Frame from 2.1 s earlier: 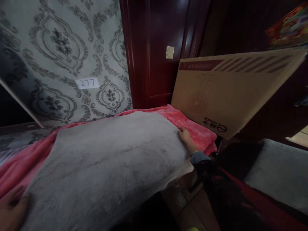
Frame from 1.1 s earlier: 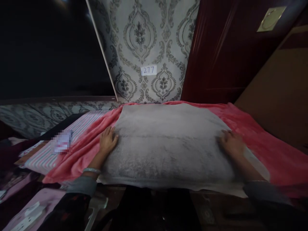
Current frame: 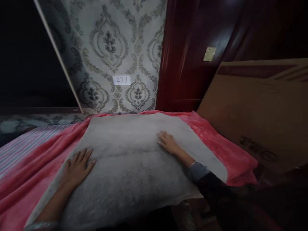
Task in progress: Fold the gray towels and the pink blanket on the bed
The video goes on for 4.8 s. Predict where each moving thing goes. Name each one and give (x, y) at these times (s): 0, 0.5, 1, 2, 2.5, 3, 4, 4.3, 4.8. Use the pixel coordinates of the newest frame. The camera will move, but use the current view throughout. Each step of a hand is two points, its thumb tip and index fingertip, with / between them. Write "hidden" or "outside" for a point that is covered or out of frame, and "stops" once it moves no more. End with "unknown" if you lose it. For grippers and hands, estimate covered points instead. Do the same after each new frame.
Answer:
right hand: (161, 142)/(159, 135) (174, 129)/(174, 125) (172, 127)/(173, 123) unknown

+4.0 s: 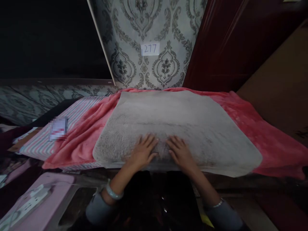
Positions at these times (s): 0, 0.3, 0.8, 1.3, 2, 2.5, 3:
left hand: (153, 152)/(155, 139) (153, 150)/(152, 136) (121, 130)/(116, 123) (130, 124)/(128, 117) (137, 116)/(136, 111) (126, 109)/(124, 106) (111, 125)/(110, 120)
right hand: (172, 149)/(167, 141) (174, 147)/(171, 138) (204, 138)/(205, 131) (178, 128)/(178, 121) (197, 128)/(200, 121) stops

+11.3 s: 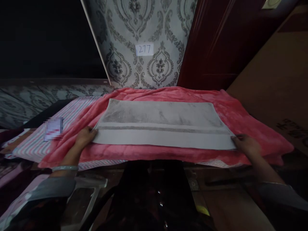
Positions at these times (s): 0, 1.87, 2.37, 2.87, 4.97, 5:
gray towel: (161, 123) (161, 129) (167, 129) (167, 125) (158, 122) (158, 122)
left hand: (97, 130)/(94, 131) (110, 101)/(108, 103) unknown

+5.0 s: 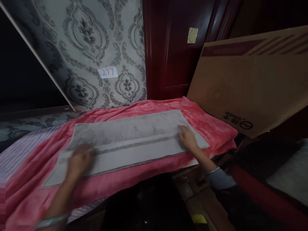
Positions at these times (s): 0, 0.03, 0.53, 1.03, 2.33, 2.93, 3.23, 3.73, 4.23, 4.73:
gray towel: (132, 141) (132, 141) (132, 141) (132, 141) (132, 141) (132, 141) (132, 141) (132, 141) (142, 140) (137, 139)
left hand: (90, 151)/(90, 148) (101, 150)/(101, 145) (124, 150)/(123, 141) (103, 152)/(105, 143) (87, 171)/(86, 158) (88, 168)/(86, 158) (88, 167)/(85, 157) (85, 166)/(83, 157) (126, 168)/(128, 157) (122, 164)/(128, 160)
right hand: (179, 133)/(177, 127) (173, 134)/(171, 127) (165, 141)/(163, 134) unknown

